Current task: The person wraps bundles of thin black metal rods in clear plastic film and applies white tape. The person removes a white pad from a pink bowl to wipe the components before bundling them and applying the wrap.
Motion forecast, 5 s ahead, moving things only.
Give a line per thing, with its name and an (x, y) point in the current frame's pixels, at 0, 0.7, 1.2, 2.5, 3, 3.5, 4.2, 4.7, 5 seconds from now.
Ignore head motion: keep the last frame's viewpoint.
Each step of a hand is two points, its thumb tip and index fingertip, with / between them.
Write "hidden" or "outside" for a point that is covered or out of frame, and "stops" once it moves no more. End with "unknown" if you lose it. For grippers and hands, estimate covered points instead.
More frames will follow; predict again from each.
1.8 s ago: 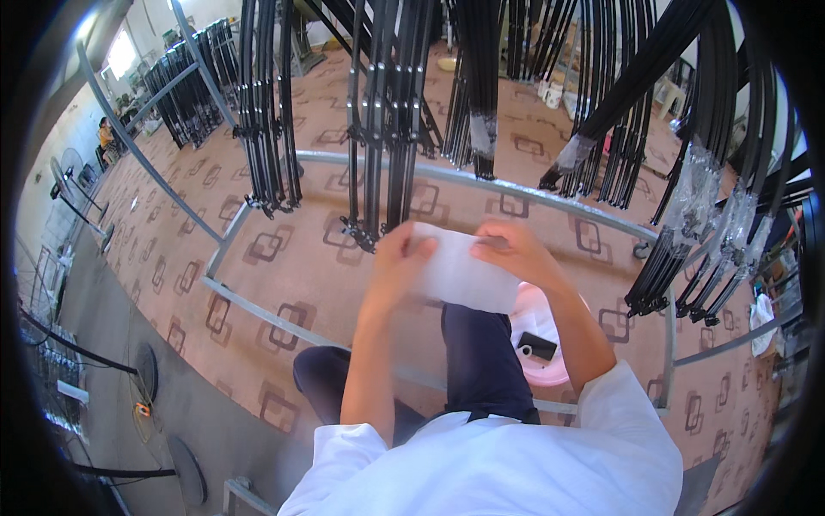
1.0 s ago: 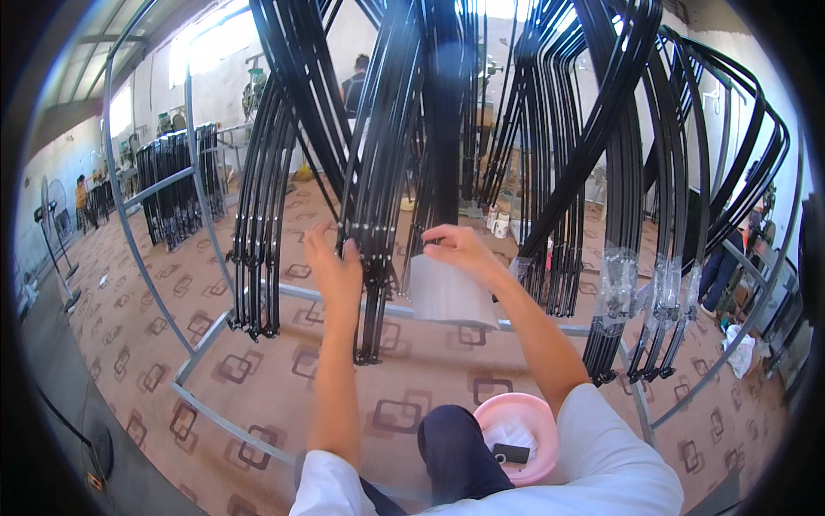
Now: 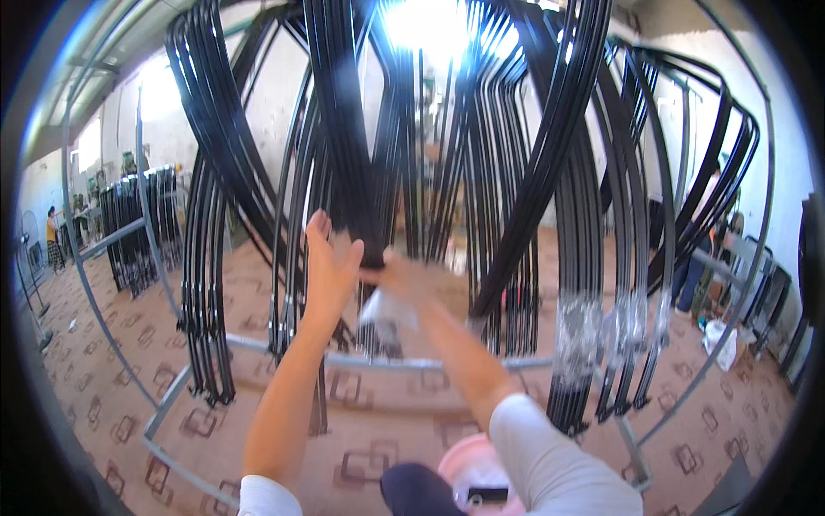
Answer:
white foam sheet: (387, 310) (443, 316) (495, 311) (489, 316) (409, 419) (423, 429) (433, 430) (423, 438) (419, 434)
black rod bundle with wrapped end: (351, 161) (467, 206) (545, 222) (461, 274) (449, 290) stops
black rod bundle with silver rivets: (307, 245) (307, 245) (307, 245) (307, 245) (364, 328) (376, 329) (386, 334) (390, 342) (383, 332)
left hand: (359, 243)/(328, 210) (496, 176)/(495, 152) (578, 172)/(579, 160) (355, 389)/(354, 381) (362, 386)/(350, 366) (388, 388)/(379, 368) (395, 383)/(393, 374) (400, 395)/(400, 380) (403, 387)/(398, 375)
right hand: (366, 272)/(379, 256) (432, 273)/(433, 266) (502, 260)/(504, 255) (485, 261)/(491, 263) (376, 377)/(373, 368) (402, 367)/(399, 355) (404, 377)/(403, 367) (401, 375)/(409, 366) (399, 369)/(402, 364)

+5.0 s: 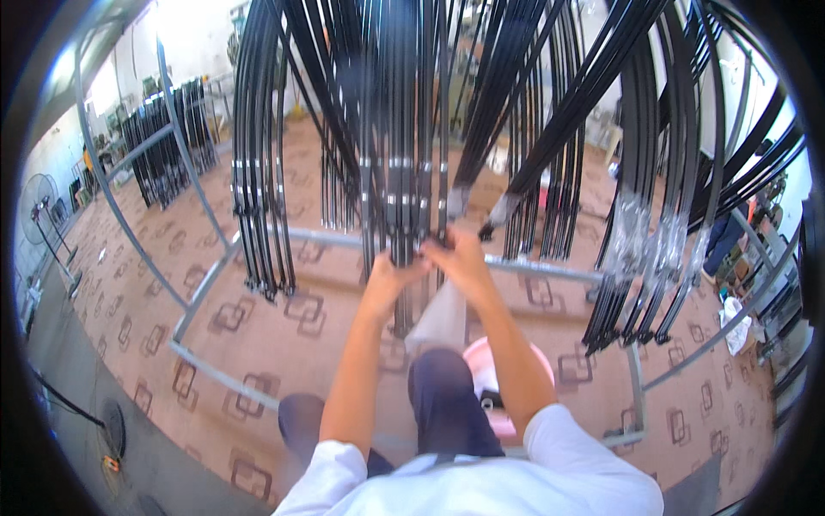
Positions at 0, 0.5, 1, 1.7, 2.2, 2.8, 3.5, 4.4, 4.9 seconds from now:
white foam sheet: (440, 320) (441, 321) (454, 328) (456, 329) (472, 354) (438, 332) (439, 309) (439, 264) (440, 235)
black rod bundle with silver rivets: (411, 203) (415, 208) (425, 207) (445, 207) (454, 211) (450, 212) (434, 210) (424, 204) (424, 201)
left hand: (428, 266)/(424, 252) (418, 269)/(419, 261) (417, 272)/(410, 265) (397, 279)/(382, 259) (465, 261)/(479, 230) (458, 280)/(468, 253) (406, 261)/(425, 259) (395, 234)/(409, 226) (392, 177)/(411, 189)
right hand: (425, 246)/(429, 241) (424, 251)/(421, 241) (421, 258)/(420, 250) (426, 260)/(425, 247) (467, 268)/(467, 250) (461, 295)/(471, 289) (445, 265)/(461, 245) (446, 218)/(447, 219) (448, 184)/(451, 188)

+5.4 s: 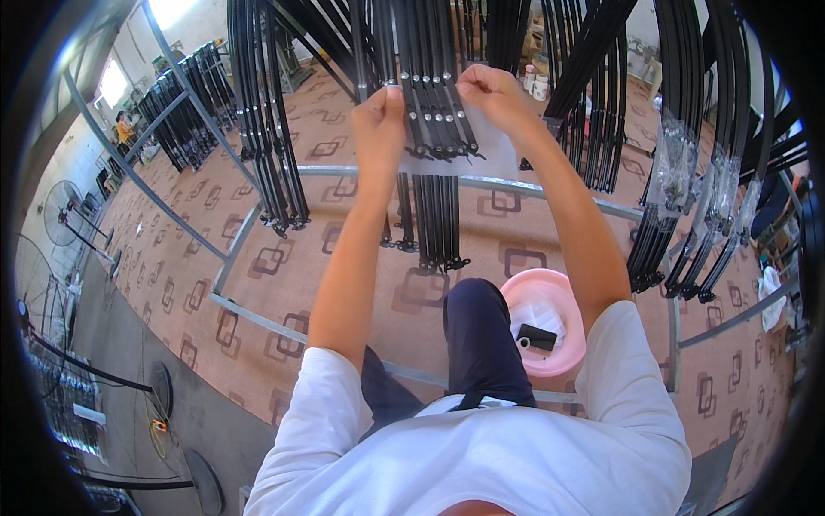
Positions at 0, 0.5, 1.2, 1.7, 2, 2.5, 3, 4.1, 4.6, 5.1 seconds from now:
white foam sheet: (462, 147) (441, 144) (402, 153) (414, 150) (398, 147) (407, 148) (415, 160) (400, 134) (382, 163) (393, 167)
black rod bundle with silver rivets: (436, 114) (421, 116) (414, 116) (430, 113) (433, 113) (430, 115) (426, 105) (413, 134) (387, 183) (398, 183)
left hand: (400, 91)/(411, 104) (379, 89)/(400, 102) (374, 91)/(380, 80) (391, 94)/(394, 86) (393, 95)/(394, 91) (392, 95)/(378, 95) (392, 91)/(380, 98) (408, 117)/(406, 110) (373, 110)/(371, 105) unknown
right hand: (461, 87)/(461, 93) (449, 97)/(448, 93) (423, 79)/(414, 68) (419, 73)/(414, 56) (420, 78)/(413, 75) (426, 78)/(420, 80) (404, 114)/(404, 98) (423, 91)/(420, 80) (527, 288)/(515, 287) (508, 350)/(511, 346)

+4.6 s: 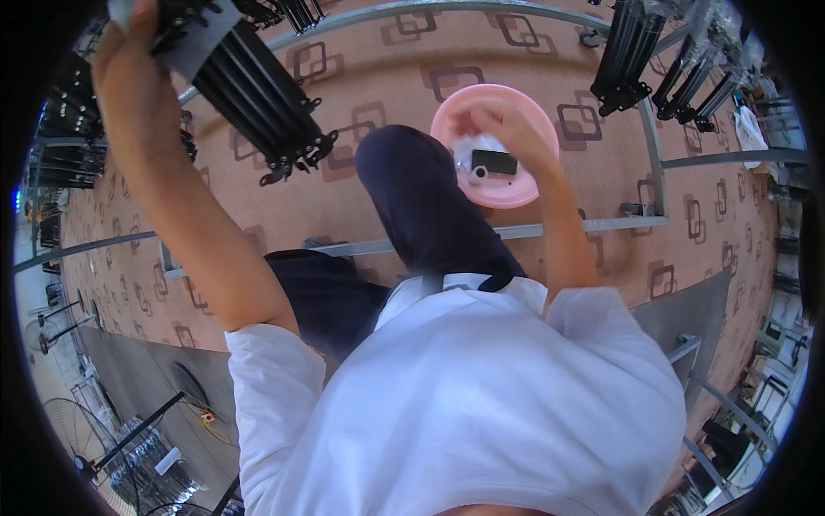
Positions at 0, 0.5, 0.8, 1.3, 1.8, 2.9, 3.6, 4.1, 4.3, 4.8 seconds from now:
white foam sheet: (193, 41) (209, 36) (220, 33) (166, 2) outside outside outside outside stops
black rod bundle with silver rivets: (213, 58) (225, 49) (232, 44) outside outside outside outside outside stops
roll of clear plastic film: (480, 173) (477, 174) (473, 169) outside hidden hidden hidden hidden hidden hidden
right hand: (474, 111)/(457, 113) (473, 180)/(475, 174) (480, 159)/(482, 158) unknown

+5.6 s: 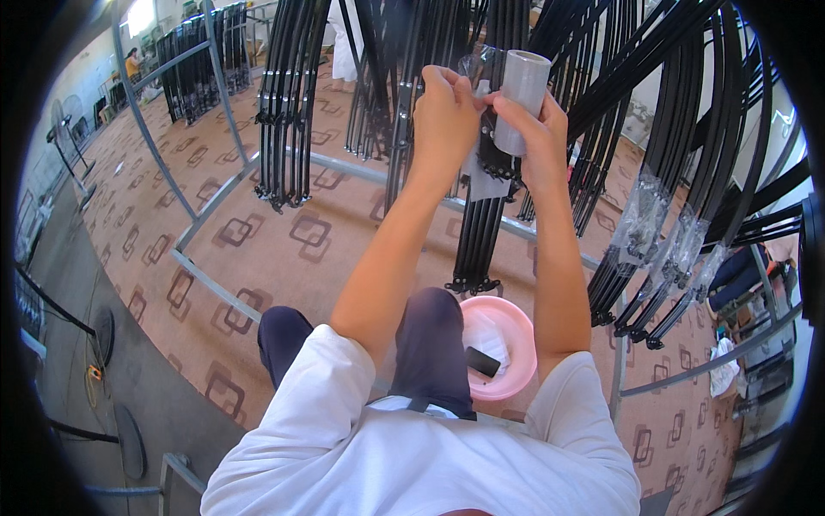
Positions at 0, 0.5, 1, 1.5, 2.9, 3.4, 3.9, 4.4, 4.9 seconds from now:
white foam sheet: (482, 178) (483, 179) (482, 180) (483, 181) (480, 176) (457, 177) (446, 165) (454, 160) (459, 173)
black rod bundle with silver rivets: (494, 148) (497, 135) (493, 137) (499, 137) (499, 135) (477, 132) (476, 129) (477, 132) (465, 134)
roll of clear plastic film: (520, 102) (532, 102) (528, 97) (535, 100) (535, 137) (486, 113) (419, 88) (420, 113) (478, 121)
left hand: (466, 79)/(456, 82) (472, 80)/(460, 84) (472, 84)/(468, 89) (468, 84)/(470, 88) (488, 94)/(497, 92) (447, 86)/(452, 77) (447, 86)/(457, 86) (429, 84)/(442, 89) (507, 99)/(477, 90)
right hand: (501, 103)/(504, 87) (513, 90)/(522, 88) (512, 85)/(520, 81) (529, 90)/(526, 84) (529, 111)/(521, 118) (479, 94)/(464, 92) (489, 87)/(469, 88) (454, 104)/(456, 96) (473, 101)/(472, 88)

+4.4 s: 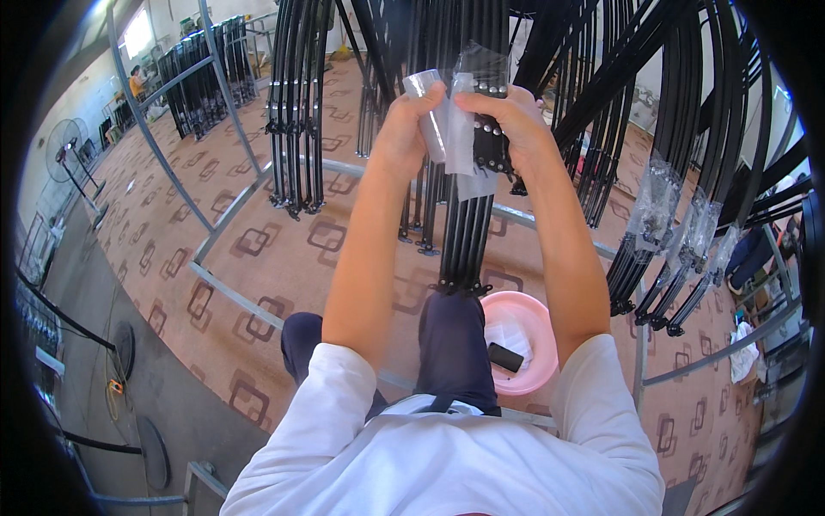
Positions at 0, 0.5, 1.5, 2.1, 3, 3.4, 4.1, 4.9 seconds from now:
white foam sheet: (467, 157) (472, 170) (474, 151) (471, 142) (431, 137) (432, 138) (444, 133) (418, 136)
black rod bundle with silver rivets: (487, 129) (475, 131) (482, 125) (485, 126) (447, 123) (453, 120) (460, 125) (430, 122)
roll of clear plastic film: (429, 114) (487, 118) (522, 130) (542, 131) (456, 101) (406, 89) (394, 109) (375, 110)
left hand: (436, 84)/(449, 89) (513, 94)/(484, 87) (482, 70)/(486, 84) (470, 65)/(481, 78) (419, 93)/(414, 85) (425, 80)/(435, 93) (392, 101)/(402, 102) (405, 135)/(376, 107)
right hand: (462, 102)/(464, 94) (481, 98)/(478, 85) (527, 90)/(520, 95) (537, 96)/(527, 96) (443, 75)/(428, 78) (453, 65)/(433, 72) (452, 85)/(454, 80) (463, 126)/(416, 127)

